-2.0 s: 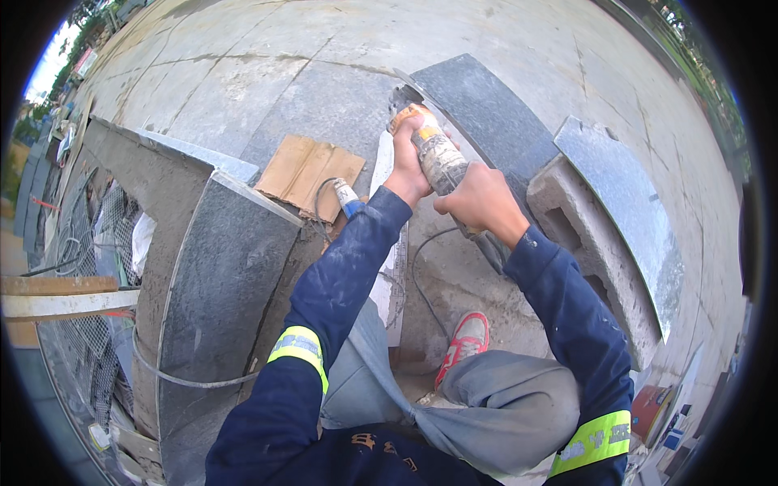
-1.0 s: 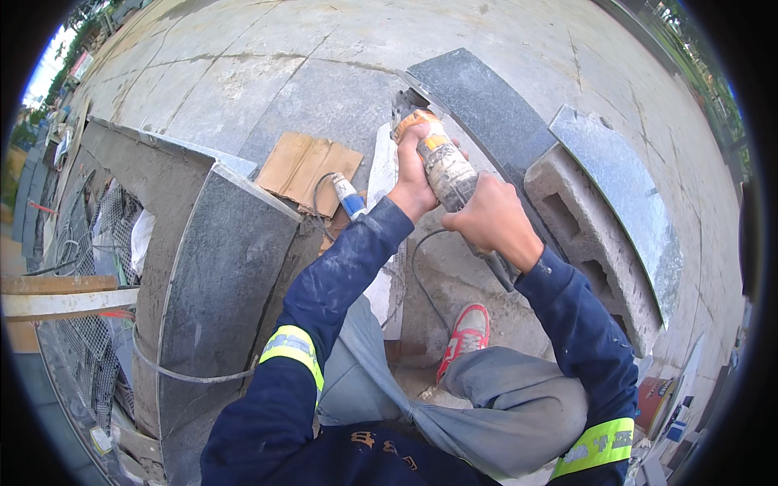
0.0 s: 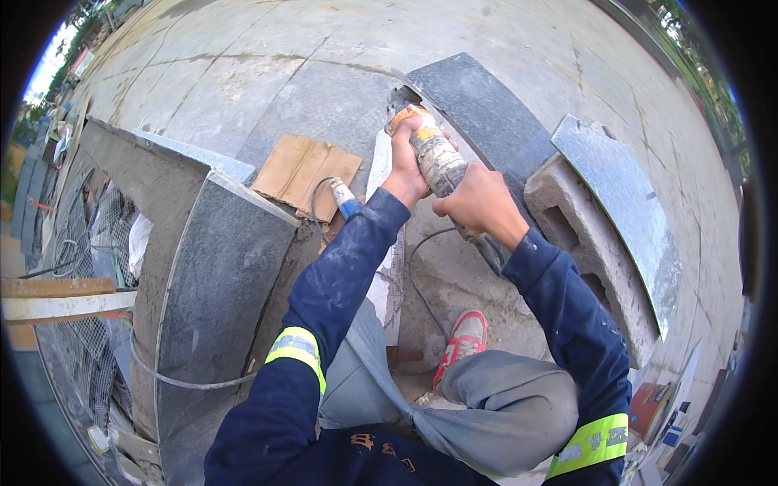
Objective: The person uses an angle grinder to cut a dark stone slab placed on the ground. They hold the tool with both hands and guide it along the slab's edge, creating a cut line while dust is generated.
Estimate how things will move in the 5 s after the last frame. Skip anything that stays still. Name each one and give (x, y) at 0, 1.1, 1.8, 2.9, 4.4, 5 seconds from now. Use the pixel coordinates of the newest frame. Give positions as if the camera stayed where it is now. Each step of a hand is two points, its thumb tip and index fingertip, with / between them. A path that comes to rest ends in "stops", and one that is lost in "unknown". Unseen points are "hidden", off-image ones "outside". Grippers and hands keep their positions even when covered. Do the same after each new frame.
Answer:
dusty orange angle grinder: (435, 153) (443, 171) (436, 154) (445, 169) (450, 177) (441, 162)
left hand: (417, 117)/(438, 127) (424, 135)/(445, 144) (417, 118)/(437, 126) (426, 132)/(445, 140) (431, 139)/(451, 148) (423, 126)/(446, 138)
right hand: (441, 208)/(469, 195) (455, 232)/(480, 218) (441, 209)/(469, 193) (455, 230)/(480, 216) (460, 238)/(486, 220) (452, 220)/(476, 207)

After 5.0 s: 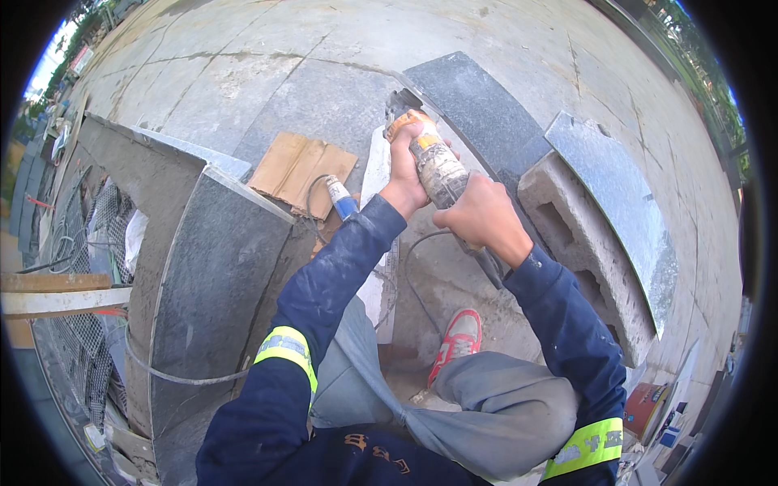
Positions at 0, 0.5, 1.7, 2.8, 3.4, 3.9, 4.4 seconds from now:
dusty orange angle grinder: (435, 159) (435, 156) (438, 163) (443, 173) (443, 170) (437, 158) (445, 172)
right hand: (445, 216)/(470, 204) (443, 210)/(469, 197) (447, 219)/(472, 210) (452, 233)/(479, 215) (452, 229)/(478, 215) (444, 211)/(471, 197) (452, 232)/(480, 213)

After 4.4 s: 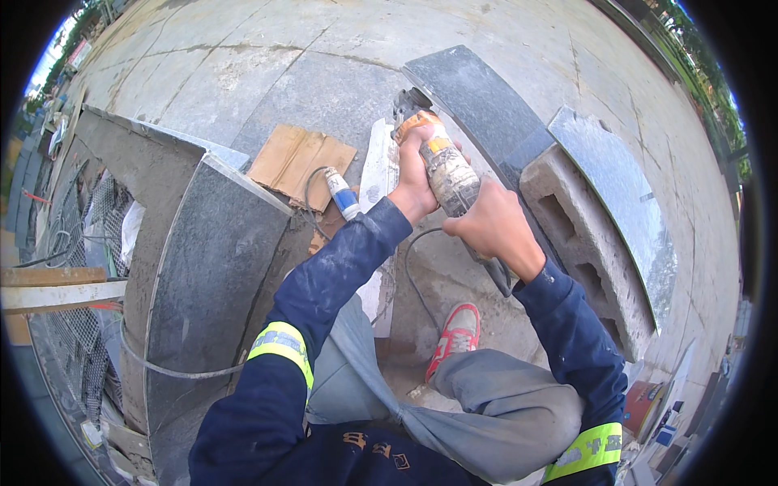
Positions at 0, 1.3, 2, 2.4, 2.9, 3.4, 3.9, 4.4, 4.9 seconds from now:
right hand: (454, 223)/(481, 205) (448, 212)/(476, 196) (456, 232)/(484, 210) (459, 232)/(485, 215) (449, 214)/(472, 207) (444, 216)/(469, 208) (451, 236)/(477, 227) (451, 228)/(472, 221) (443, 212)/(464, 203)

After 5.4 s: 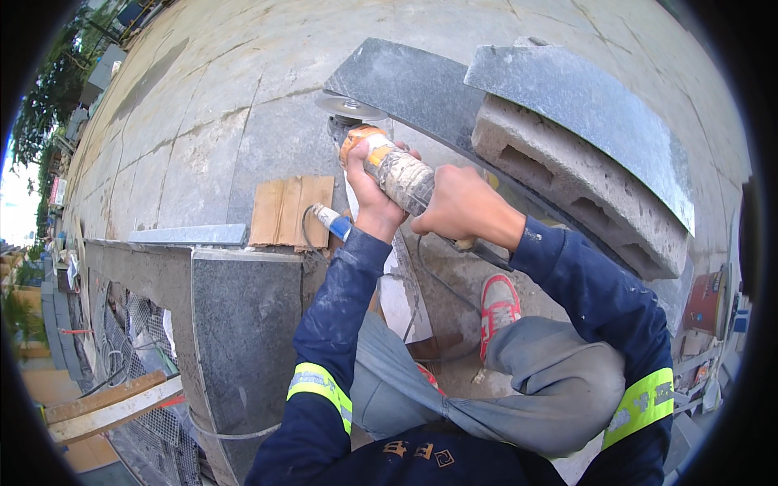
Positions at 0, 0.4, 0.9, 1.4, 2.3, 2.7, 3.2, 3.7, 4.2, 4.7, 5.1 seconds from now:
right hand: (424, 227)/(447, 203) (432, 236)/(463, 214) (417, 215)/(435, 196) (416, 218)/(436, 194) (427, 232)/(458, 211) (414, 218)/(436, 197) (419, 222)/(444, 202) (434, 238)/(462, 216) (424, 227)/(452, 207) (415, 216)/(443, 197) (427, 228)/(457, 212)

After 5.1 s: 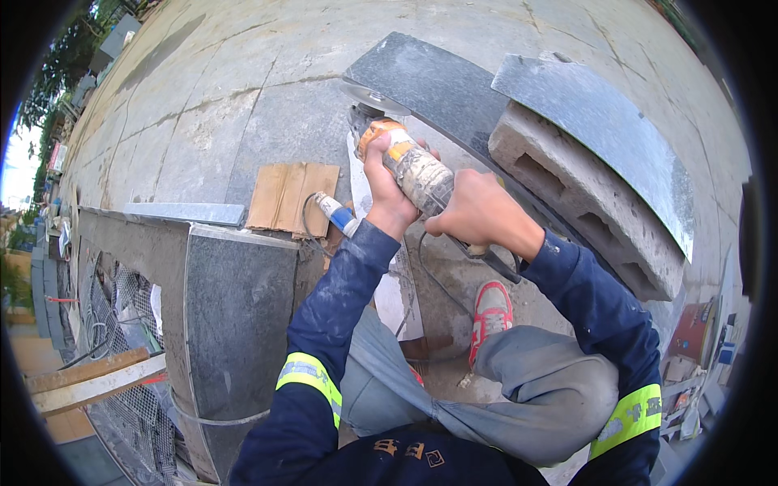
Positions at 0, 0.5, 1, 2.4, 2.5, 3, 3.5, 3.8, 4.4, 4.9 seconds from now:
dusty orange angle grinder: (415, 166) (422, 173) (408, 155) (418, 168) (416, 166) (412, 161) (423, 174) (431, 180) (413, 159) (418, 166)
left hand: (382, 135)/(413, 140) (386, 139)/(419, 147) (379, 125)/(403, 129) (382, 135)/(416, 142) (382, 133)/(415, 141) (380, 129)/(410, 134) (388, 140)/(420, 144) (395, 145)/(426, 150) (380, 127)/(413, 134) (383, 134)/(416, 141)
right hand: (436, 226)/(466, 213) (439, 236)/(470, 218) (425, 213)/(452, 198) (438, 225)/(466, 212) (436, 223)/(464, 210) (429, 218)/(457, 203) (442, 235)/(473, 217) (450, 243)/(481, 224) (429, 214)/(456, 202) (435, 227)/(467, 208)

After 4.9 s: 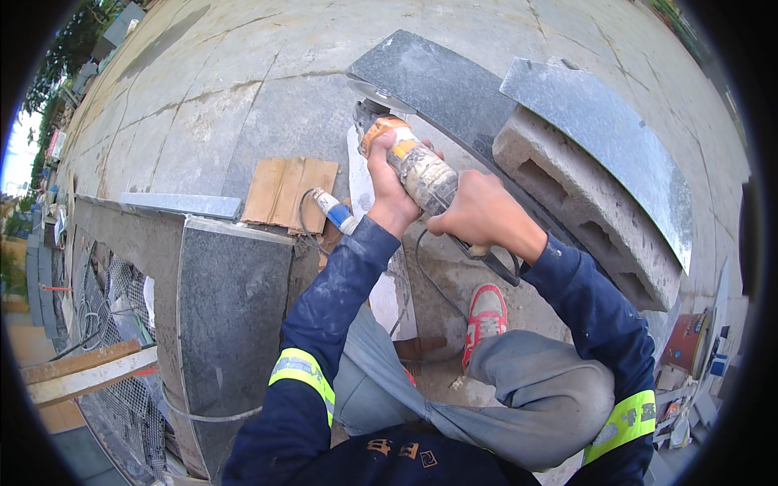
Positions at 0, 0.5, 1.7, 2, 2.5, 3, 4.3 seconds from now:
dusty orange angle grinder: (419, 166) (432, 182) (420, 165) (427, 175) (431, 179) (418, 160) (433, 177)
left hand: (386, 132)/(419, 141) (396, 144)/(428, 151) (388, 132)/(420, 141) (393, 138)/(423, 146) (397, 141)/(426, 147) (387, 126)/(418, 134) (397, 140)/(429, 148)
right hand: (435, 228)/(467, 210) (448, 246)/(480, 229) (435, 228)/(466, 211) (444, 238)/(475, 220) (450, 243)/(480, 225) (434, 220)/(462, 204) (452, 239)/(482, 222)

